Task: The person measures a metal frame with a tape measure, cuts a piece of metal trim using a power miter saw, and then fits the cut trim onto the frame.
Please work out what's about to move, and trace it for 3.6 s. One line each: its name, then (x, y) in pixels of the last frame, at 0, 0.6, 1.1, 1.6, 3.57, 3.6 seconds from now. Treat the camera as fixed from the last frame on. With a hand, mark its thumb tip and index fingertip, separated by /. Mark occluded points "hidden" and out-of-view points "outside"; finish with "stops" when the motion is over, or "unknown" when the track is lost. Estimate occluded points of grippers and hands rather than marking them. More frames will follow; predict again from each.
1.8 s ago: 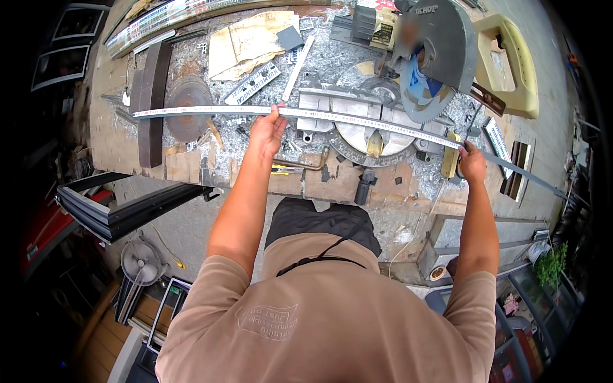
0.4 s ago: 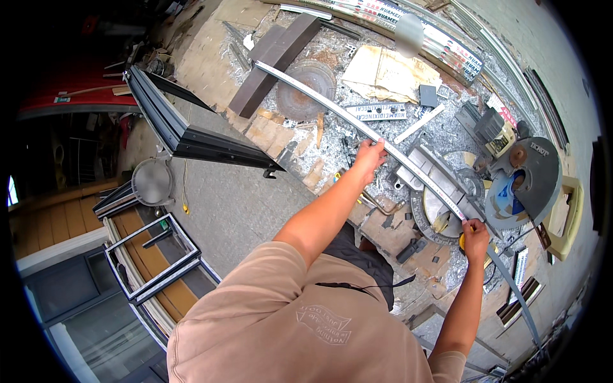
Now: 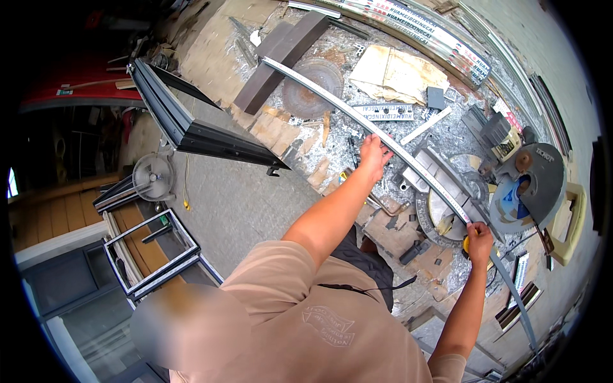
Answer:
yellow tape measure: (467, 245) (465, 243) (458, 238) (457, 237) (460, 244) (460, 244)
yellow utility knife: (369, 198) (369, 198) (369, 198) (369, 198) (381, 196) (381, 196)
left hand: (376, 134)/(380, 134) (369, 131)/(379, 134) (364, 129)/(374, 133) (362, 150)/(362, 148) (402, 171)/(406, 178) (402, 171)/(406, 178)

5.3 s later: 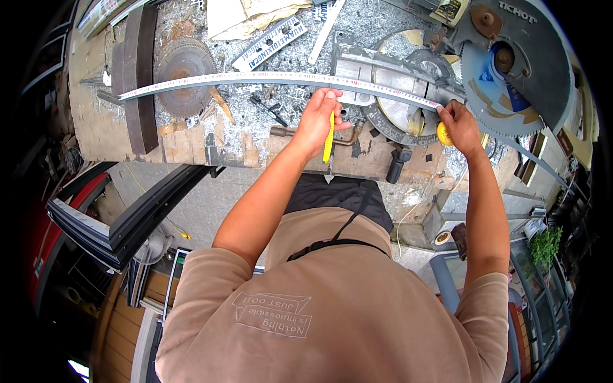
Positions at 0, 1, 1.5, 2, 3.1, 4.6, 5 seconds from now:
yellow utility knife: (329, 137) (328, 140) hidden hidden (284, 144) stops

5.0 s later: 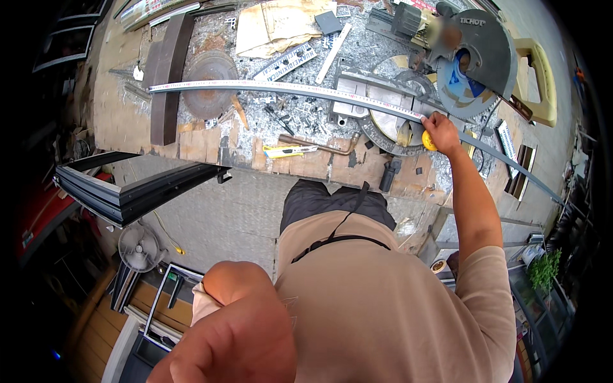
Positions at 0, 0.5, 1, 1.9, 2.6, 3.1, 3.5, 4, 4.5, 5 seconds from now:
long grey metal trim strip: (374, 106) (375, 108) (371, 105) (376, 108) (347, 99) (347, 99) (360, 102) (342, 102) (372, 111) (415, 106)
yellow tape measure: (429, 141) (429, 142) (429, 139) (428, 141) (428, 159) (372, 184) (342, 168) (350, 166) stops
left hand: outside outside outside outside (284, 166)/(290, 164) (233, 124)/(238, 124) (209, 88)/(222, 94) (222, 85)/(236, 85) (321, 103)/(333, 104) (389, 117)/(391, 118)
right hand: (423, 120)/(432, 127) (424, 121)/(433, 128) (424, 118)/(433, 125) (422, 120)/(431, 127) (411, 144)/(411, 147) (352, 167)/(356, 168) (336, 166)/(345, 158) (363, 159)/(367, 141) (372, 136)/(374, 107) (420, 147)/(426, 127)

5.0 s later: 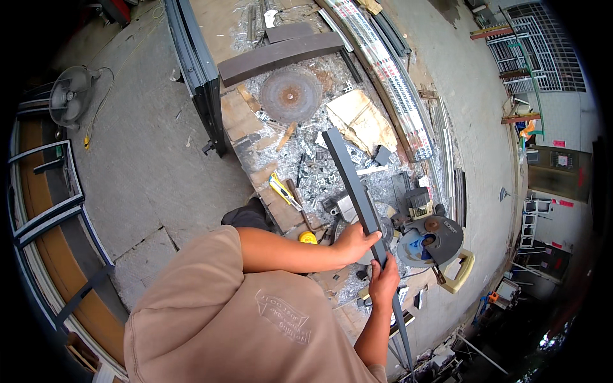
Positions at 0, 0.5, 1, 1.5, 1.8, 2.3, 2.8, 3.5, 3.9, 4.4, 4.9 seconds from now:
long grey metal trim strip: (374, 239) (378, 242) (380, 241) (386, 247) (386, 248) (384, 246) (383, 244) (382, 242) (381, 242) (381, 238) (373, 239)
left hand: (379, 236)/(376, 237) (378, 240)/(377, 237) (380, 239)/(378, 238) (383, 242)/(379, 239) (382, 242)/(378, 238) (381, 242)/(379, 238) (380, 239)/(378, 236) (382, 236)/(377, 235) (380, 236)/(376, 236) (374, 265)/(376, 257) (366, 225)/(363, 221)

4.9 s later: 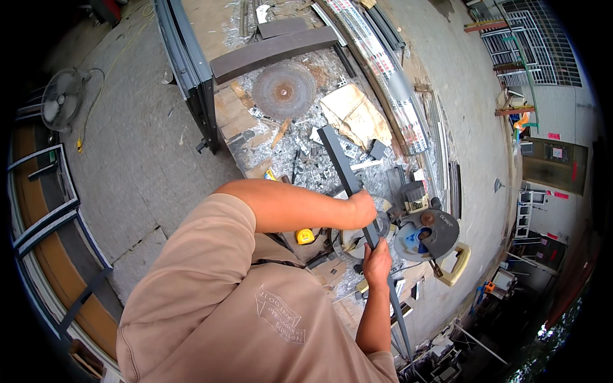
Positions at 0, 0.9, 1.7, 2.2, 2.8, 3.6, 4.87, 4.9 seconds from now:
left hand: (363, 220)/(360, 216) (324, 160)/(326, 154) (326, 149)/(329, 143) (325, 150)/(330, 144) (341, 181)/(348, 169) (340, 183)/(343, 172) stops
right hand: (368, 246)/(378, 241) (324, 253)/(337, 245) (359, 236)/(351, 237) (361, 220)/(352, 218) (359, 220)/(352, 219) (360, 218)/(352, 217) (464, 250)/(467, 251) (460, 255)/(463, 256)

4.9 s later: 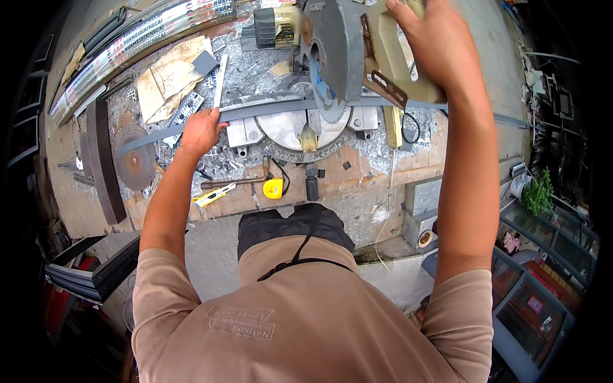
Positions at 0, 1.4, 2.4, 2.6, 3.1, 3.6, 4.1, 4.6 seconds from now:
miter saw head with cream handle: (339, 54) (335, 110) stops
right hand: outside (383, 144)/(400, 130) (382, 145)/(399, 131) (383, 145)/(399, 132) (388, 139)/(402, 123) (385, 147)/(399, 131) stops

